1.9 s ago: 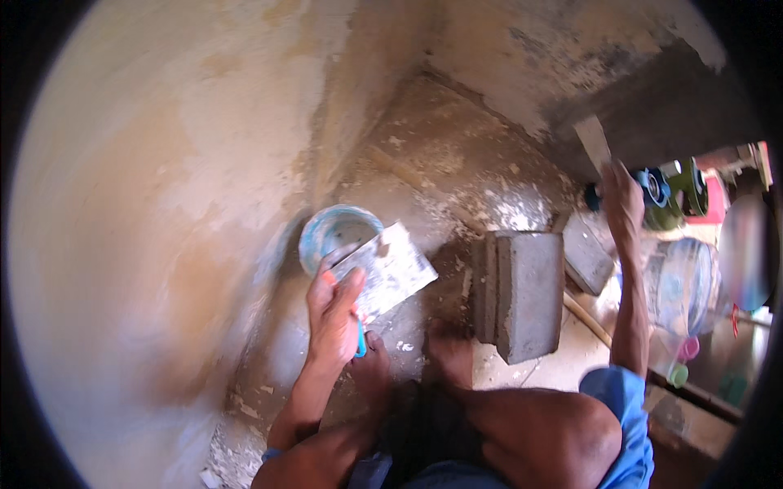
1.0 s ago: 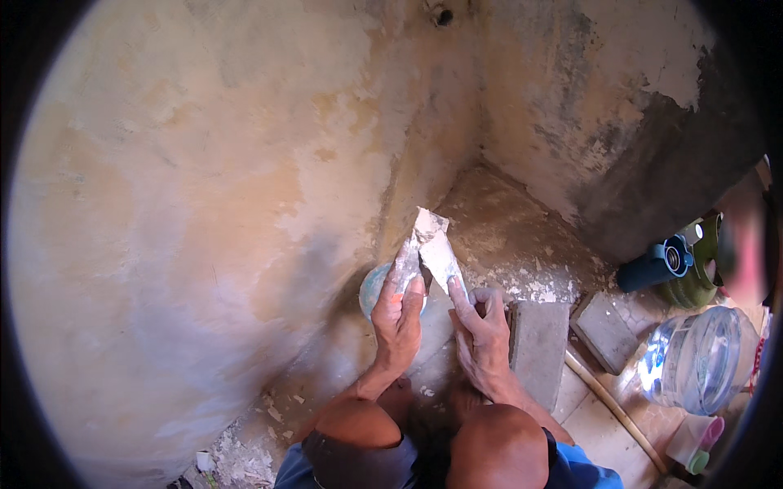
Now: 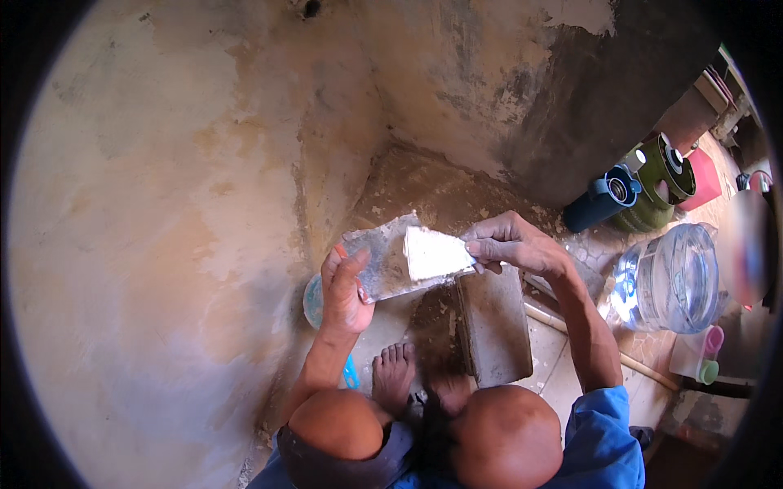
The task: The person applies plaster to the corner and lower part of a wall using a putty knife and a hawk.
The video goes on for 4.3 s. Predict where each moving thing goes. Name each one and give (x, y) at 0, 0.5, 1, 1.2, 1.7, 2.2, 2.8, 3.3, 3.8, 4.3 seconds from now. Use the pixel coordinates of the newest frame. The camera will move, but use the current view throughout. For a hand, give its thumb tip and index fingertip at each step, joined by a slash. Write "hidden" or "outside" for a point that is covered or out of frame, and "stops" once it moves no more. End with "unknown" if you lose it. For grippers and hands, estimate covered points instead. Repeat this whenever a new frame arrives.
wide rectangular metal scraper with orange grip: (389, 260) (407, 253) (395, 226) (402, 240) (411, 261) (416, 256) (422, 266) (408, 178) (419, 136) (469, 114)
putty knife with dark handle: (447, 254) (465, 245) (472, 258) (455, 269) (478, 249) (509, 239) (456, 239) (586, 253) (583, 294) (584, 298)
left hand: (372, 247)/(372, 234) (380, 245)/(384, 233) (374, 242)/(369, 226) (386, 255)/(380, 238) (386, 253)/(385, 251) (387, 250)/(387, 244) (394, 247)/(389, 247) (407, 184)/(400, 186) (433, 135)/(429, 134) (491, 125)/(471, 108)
right hand: (477, 247)/(475, 259) (487, 240)/(492, 259) (488, 284)/(481, 301) (474, 283)/(460, 300) (499, 271)/(485, 241) (517, 259)/(515, 266) (490, 263)/(474, 230) (577, 281)/(571, 281) (575, 317)/(569, 316) (576, 320)/(570, 324)

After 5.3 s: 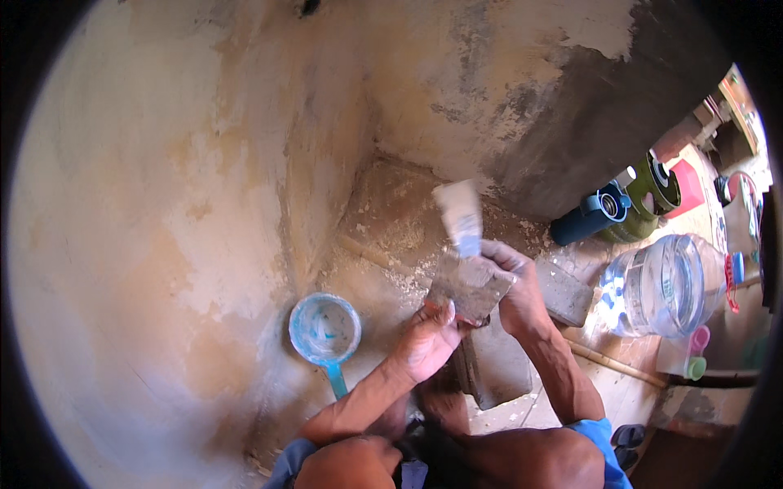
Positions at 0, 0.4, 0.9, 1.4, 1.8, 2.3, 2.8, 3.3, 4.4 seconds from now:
wide rectangular metal scraper with orange grip: (472, 287) (425, 285) (501, 229) (506, 192) (545, 124) (593, 146) (506, 174) (539, 156) (425, 96)
putty knife with dark handle: (464, 226) (383, 244) (359, 271) (361, 288) (367, 290) (358, 283) (363, 291) (366, 294) (351, 332)
left hand: (449, 305)/(459, 290) (414, 304)/(423, 301) (394, 329)/(397, 316) (390, 342)/(393, 333) (395, 346)/(400, 336) (389, 339)/(390, 327) (389, 344)/(384, 346) (386, 346)/(375, 347) (357, 374)/(331, 358)
right hand: (480, 261)/(471, 249) (447, 315)/(440, 285) (504, 239)/(499, 236) (514, 190)/(504, 187) (561, 132)/(541, 125) (611, 164)/(593, 157) (520, 176)/(509, 173) (547, 165)/(534, 160) (439, 112)/(426, 94)

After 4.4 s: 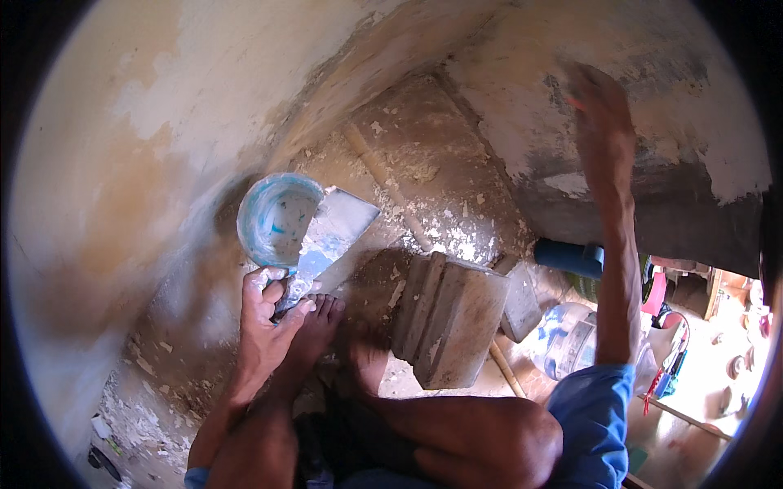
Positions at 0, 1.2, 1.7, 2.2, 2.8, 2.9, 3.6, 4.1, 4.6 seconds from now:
wide rectangular metal scraper with orange grip: (575, 73) (572, 163) (535, 139) (556, 125) (586, 195) (575, 202) (568, 140) (448, 223) (396, 255)
putty knife with dark handle: (321, 248) (300, 249) (306, 248) (328, 251) (336, 252) (327, 251) (296, 260) (253, 254) (290, 250)
left hand: (306, 304)/(282, 271) (295, 309)/(276, 277) (297, 310)/(278, 279) (313, 308)/(296, 275) (322, 306)/(308, 273) (315, 306)/(299, 273) (295, 305)/(284, 286) (237, 307)/(225, 286) (281, 305)/(273, 272)
right hand: (574, 96)/(578, 74) (570, 196)/(568, 177) (528, 166)/(527, 144) (542, 153)/(545, 137) (576, 220)/(574, 199) (569, 222)/(571, 194) (556, 175)/(559, 142) (460, 228)/(457, 233) (417, 272)/(400, 253)

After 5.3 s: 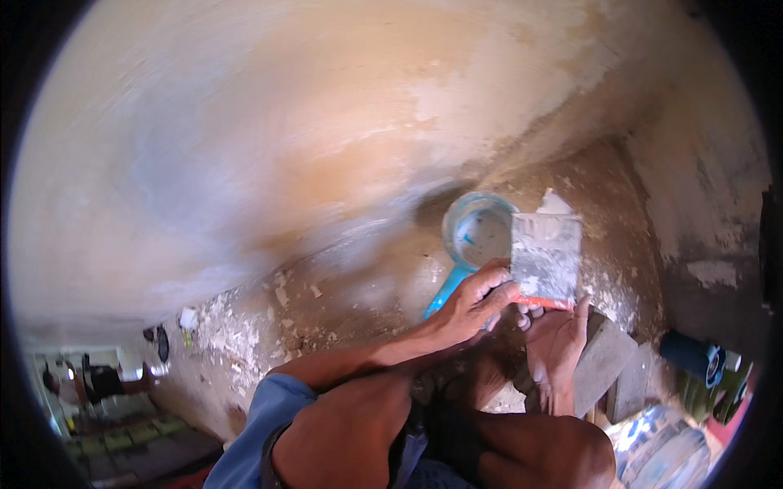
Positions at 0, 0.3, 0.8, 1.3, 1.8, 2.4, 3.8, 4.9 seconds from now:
wide rectangular metal scraper with orange grip: (546, 259) (531, 290) (413, 308) (426, 298) (418, 313) (457, 295) (461, 283) (471, 291)
putty knife with dark handle: (554, 205) (555, 233) (547, 228) (549, 241) (520, 262) (549, 237) (522, 238) hidden
blue plastic dipper of plaster: (481, 231) (481, 231) (481, 231) (481, 231) (433, 270) (453, 250) (443, 243) (446, 264)
left hand: (519, 291)/(525, 293) (492, 321)/(500, 322) (395, 332)/(411, 324) (410, 319)/(423, 308) (407, 331)/(418, 335) (435, 311)/(446, 312) (437, 297)/(451, 277) (444, 305)/(458, 300)
right hand: (573, 299)/(551, 285) (498, 323)/(495, 310) (535, 257)/(530, 257) (530, 249)/(534, 244) (508, 269)/(502, 269) (541, 281)/(546, 265) (543, 263)/(536, 248) (527, 256)/(531, 249)

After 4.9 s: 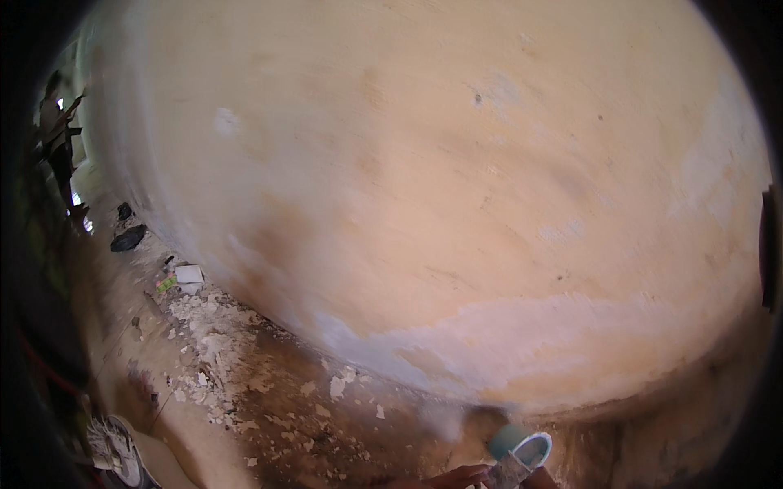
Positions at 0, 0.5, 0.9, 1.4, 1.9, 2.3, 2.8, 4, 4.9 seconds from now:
wide rectangular metal scraper with orange grip: (509, 472) (496, 470) (486, 459) (479, 441) (493, 445) (499, 430) (499, 441) (499, 437) (521, 433)
putty knife with dark handle: hidden (517, 473) (508, 453) (530, 447) (518, 458) (552, 453) (514, 458) (522, 448) (527, 449)
left hand: (485, 474)/(489, 475) (477, 473)/(474, 477) (472, 464)/(469, 470) (460, 449)/(462, 446) (482, 433)/(487, 429) (481, 428)/(485, 424) (485, 448)/(490, 434) (479, 433)/(482, 427) (509, 446)/(515, 441)
right hand: (535, 465)/(539, 462) (518, 471)/(525, 475) (524, 465)/(518, 478) (545, 474)/(538, 474) (544, 466)/(542, 450) (551, 476)/(548, 471) (530, 476)/(519, 485) (547, 463)/(549, 450) (555, 450)/(555, 440)

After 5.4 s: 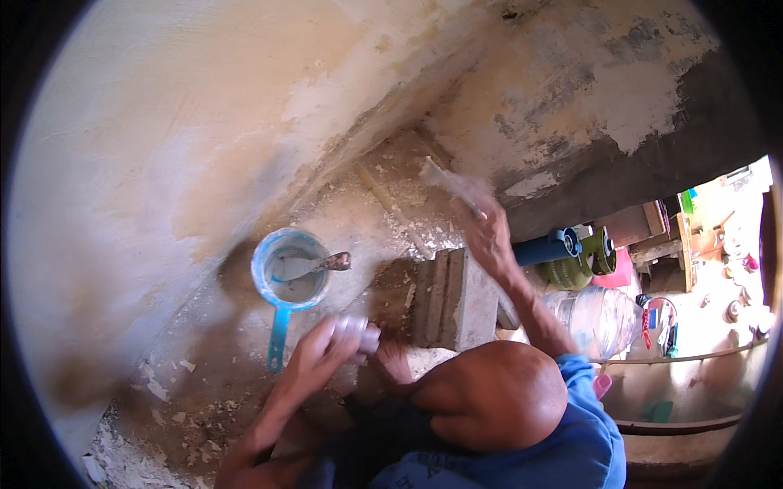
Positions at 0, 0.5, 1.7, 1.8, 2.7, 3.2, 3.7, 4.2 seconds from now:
wide rectangular metal scraper with orange grip: (448, 186) (493, 101) (557, 103) (543, 116) (497, 124) (529, 113) (510, 100) (533, 95)
left hand: (352, 340)/(358, 326) (314, 407)/(310, 405) (307, 400)/(304, 402) stops
right hand: (452, 208)/(444, 182) (508, 125)/(495, 110) (547, 126)/(547, 100) (538, 136)/(538, 112) (491, 149)/(490, 128) (527, 140)/(521, 115) (508, 115)/(508, 92) (523, 115)/(525, 90)

